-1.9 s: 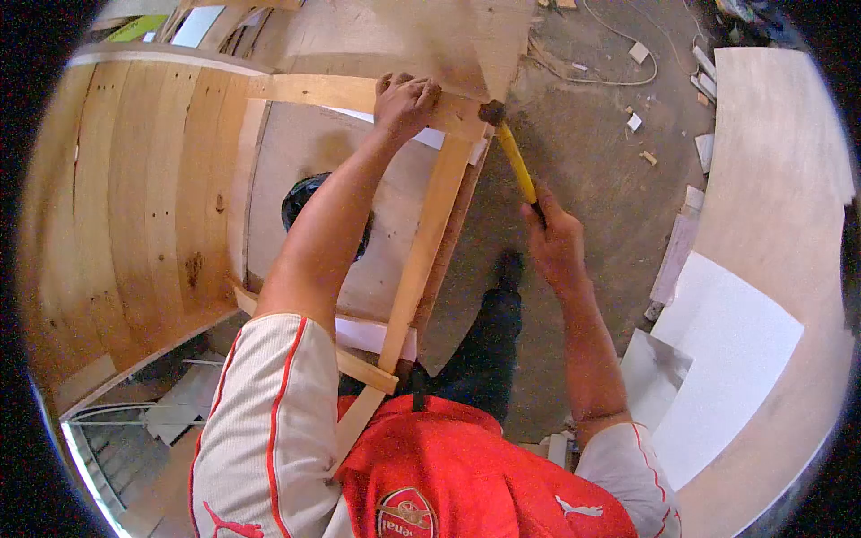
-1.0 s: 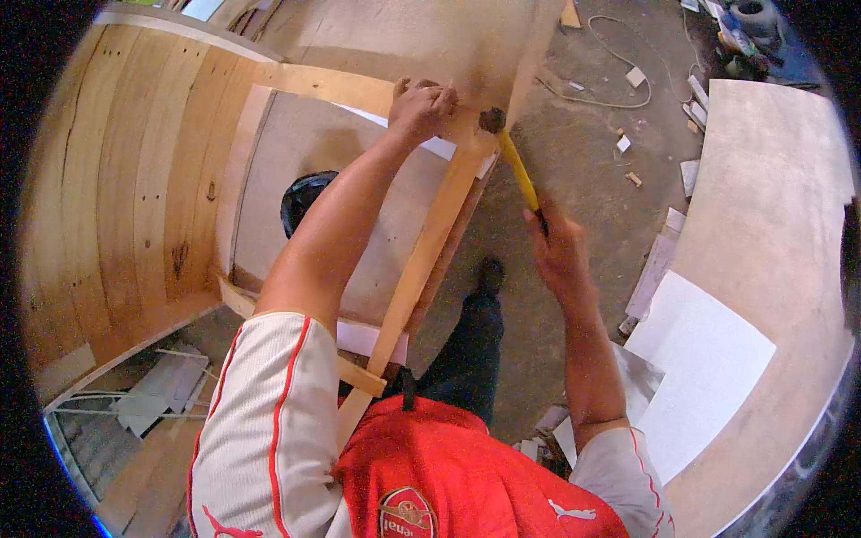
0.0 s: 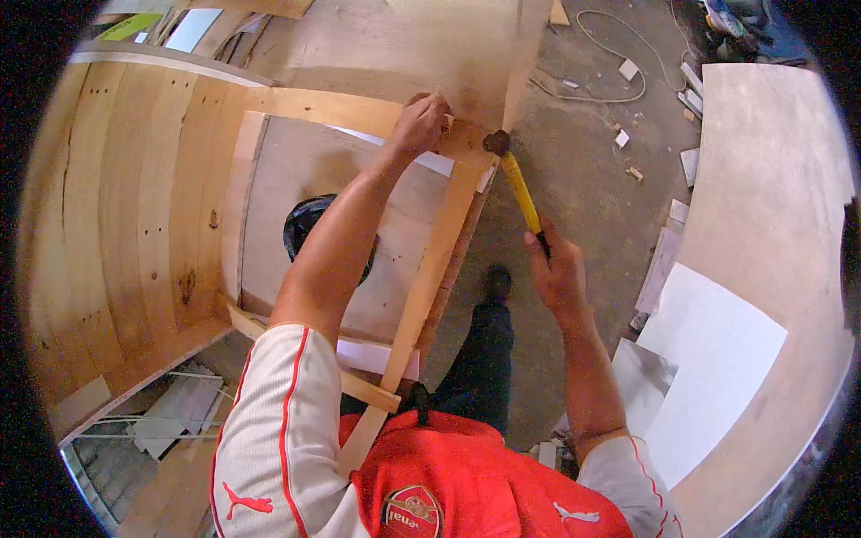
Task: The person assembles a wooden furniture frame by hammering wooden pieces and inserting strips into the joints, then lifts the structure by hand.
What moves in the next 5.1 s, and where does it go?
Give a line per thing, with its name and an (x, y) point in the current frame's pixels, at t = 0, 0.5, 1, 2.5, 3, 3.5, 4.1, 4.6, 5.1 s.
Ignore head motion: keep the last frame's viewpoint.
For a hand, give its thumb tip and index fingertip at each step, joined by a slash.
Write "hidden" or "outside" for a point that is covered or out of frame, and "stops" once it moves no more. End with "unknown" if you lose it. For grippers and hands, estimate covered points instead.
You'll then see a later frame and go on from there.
yellow and black claw hammer: (522, 195) (510, 189) (537, 204) (420, 266) (420, 266) (420, 266) (423, 252) stops
left hand: (441, 96)/(444, 113) (443, 102)/(446, 114) (440, 103)/(442, 119) (433, 94)/(436, 115) (435, 114)/(432, 113) (443, 109)/(435, 116) (439, 105)/(435, 120) stops
right hand: (529, 234)/(537, 214) (518, 232)/(524, 219) (531, 239)/(538, 224) (490, 119)/(481, 133) (497, 111)/(486, 141) (488, 170)/(499, 182) (430, 281)/(441, 266) (465, 193)/(491, 160) (473, 191)/(491, 159)

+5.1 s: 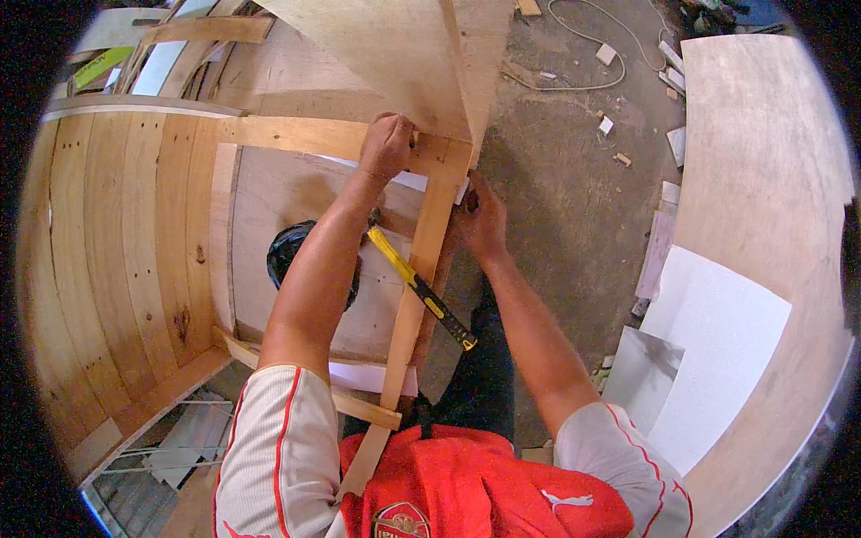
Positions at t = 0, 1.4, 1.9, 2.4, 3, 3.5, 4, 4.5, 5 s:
yellow and black claw hammer: (412, 278) (412, 278) (412, 278) (412, 278) (444, 278) (494, 211) (492, 195) (512, 196) (516, 209)
right hand: (454, 206)/(470, 171) (454, 214)/(459, 176) (451, 217)/(456, 182) (427, 290)/(449, 264) (466, 328)/(470, 297) (524, 264)/(524, 215) (522, 258)/(517, 207) stops

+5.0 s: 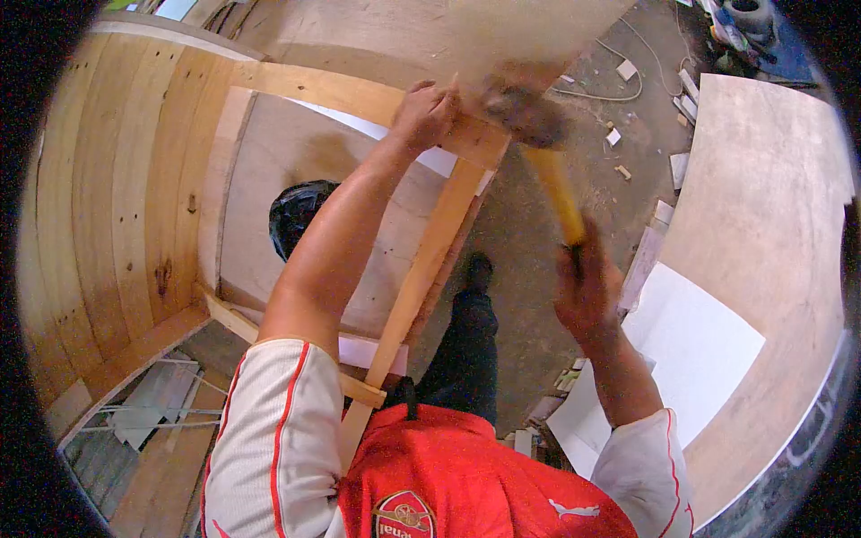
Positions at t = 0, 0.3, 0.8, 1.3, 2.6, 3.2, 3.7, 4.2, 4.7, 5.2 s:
yellow and black claw hammer: (562, 202) (543, 189) (561, 194) (545, 202) (570, 215) (527, 195) (527, 198) (527, 201) (562, 205) (516, 205)
left hand: (458, 95)/(450, 111) (457, 93)/(458, 111) (456, 91)/(457, 110) (453, 92)/(455, 107) (451, 92)/(459, 109) (458, 96)/(464, 99) (459, 100)/(453, 111) stops
right hand: (561, 248)/(575, 200) (562, 247)/(573, 201) (562, 248)/(580, 202) (553, 248)/(563, 204) (574, 269)/(593, 226) (552, 247)/(553, 210) (552, 247)/(555, 210) (546, 253)/(553, 215) (554, 249)/(568, 209) (542, 252)/(546, 215)

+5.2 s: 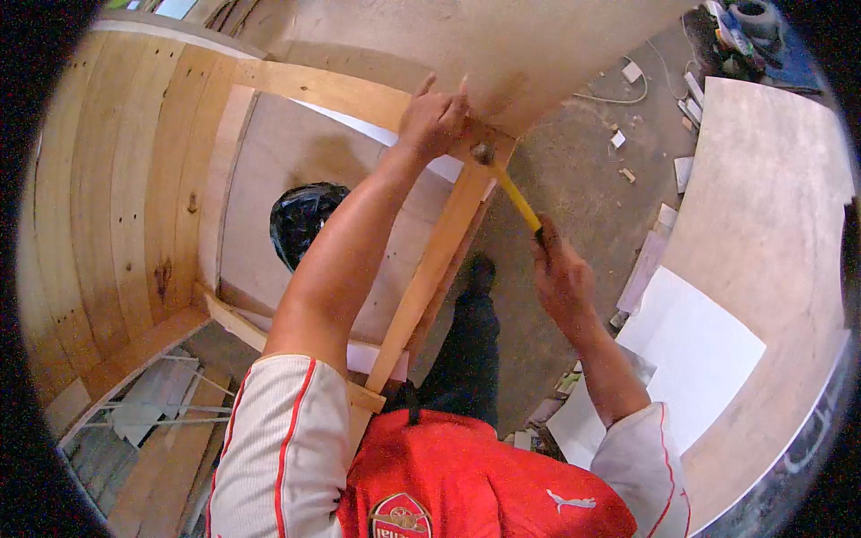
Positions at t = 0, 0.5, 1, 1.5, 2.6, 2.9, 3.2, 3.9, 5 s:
yellow and black claw hammer: (523, 207) (527, 202) (529, 205) (535, 208) (468, 263) (468, 263) (468, 263) (435, 264) (443, 273)
narrow light wooden strip: (425, 277) (425, 277) (425, 277) (425, 277) (425, 277) (425, 277) (425, 277) (425, 277) (406, 321)
left hand: (464, 94)/(460, 116) (464, 94)/(467, 112) (465, 91)/(463, 116) (465, 95)/(465, 112) (468, 143)/(458, 116) (478, 173)/(462, 140) (479, 212)/(458, 186) (439, 390)/(420, 376) (377, 405)/(366, 389)
right hand: (549, 255)/(554, 218) (547, 246)/(550, 209) (545, 249)/(552, 215) (548, 256)/(557, 221) (512, 230)/(527, 199) (510, 148)/(525, 113) (495, 232)/(509, 194) (462, 335)/(470, 288) (430, 368)/(414, 346)

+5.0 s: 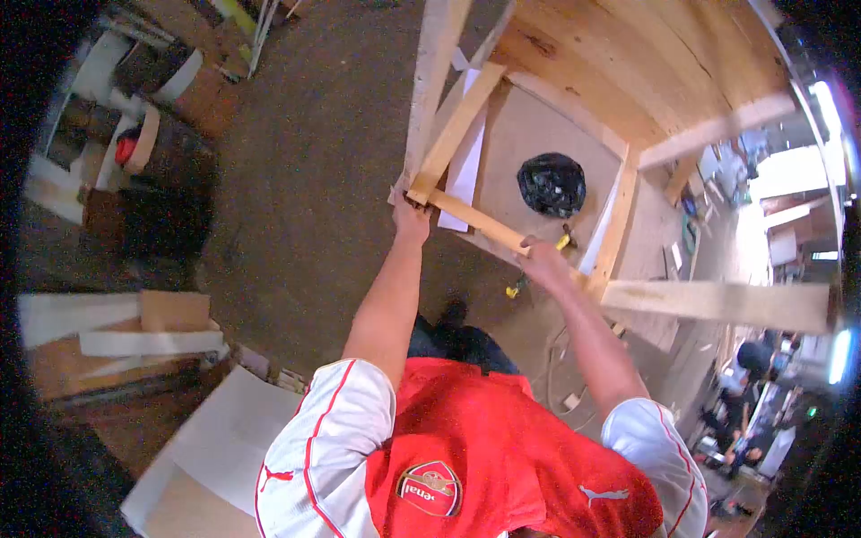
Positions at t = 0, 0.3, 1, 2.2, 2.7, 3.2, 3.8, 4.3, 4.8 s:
right hand: (517, 256)/(525, 245) (471, 223)/(475, 207) (480, 206)/(457, 186) (430, 207)/(434, 192) (430, 211)/(435, 194) (428, 209)/(432, 185) (425, 207)/(402, 174) (430, 202)/(408, 175) (430, 200)/(408, 172)

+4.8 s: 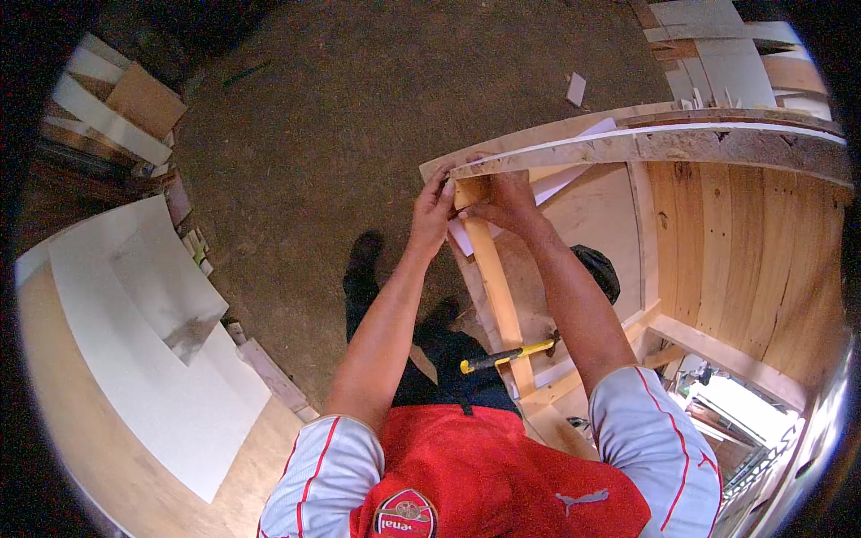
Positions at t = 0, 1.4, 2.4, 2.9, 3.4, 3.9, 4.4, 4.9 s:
narrow light wooden strip: (496, 292) (496, 292) (499, 299) (498, 296) (500, 305) (501, 302) (503, 298) (503, 316)
left hand: (452, 182)/(452, 165) (454, 184)/(455, 183) (450, 188)/(446, 165) (454, 156)/(463, 145) (453, 209)/(470, 176) (440, 189)/(477, 158) (429, 155)/(454, 143) (449, 138)/(461, 134)
right hand: (468, 210)/(473, 161) (504, 228)/(498, 202) (452, 207)/(476, 160) (458, 207)/(477, 189) (461, 221)/(484, 211) (460, 221)/(480, 215) (447, 214)/(465, 211) (442, 218)/(465, 220)

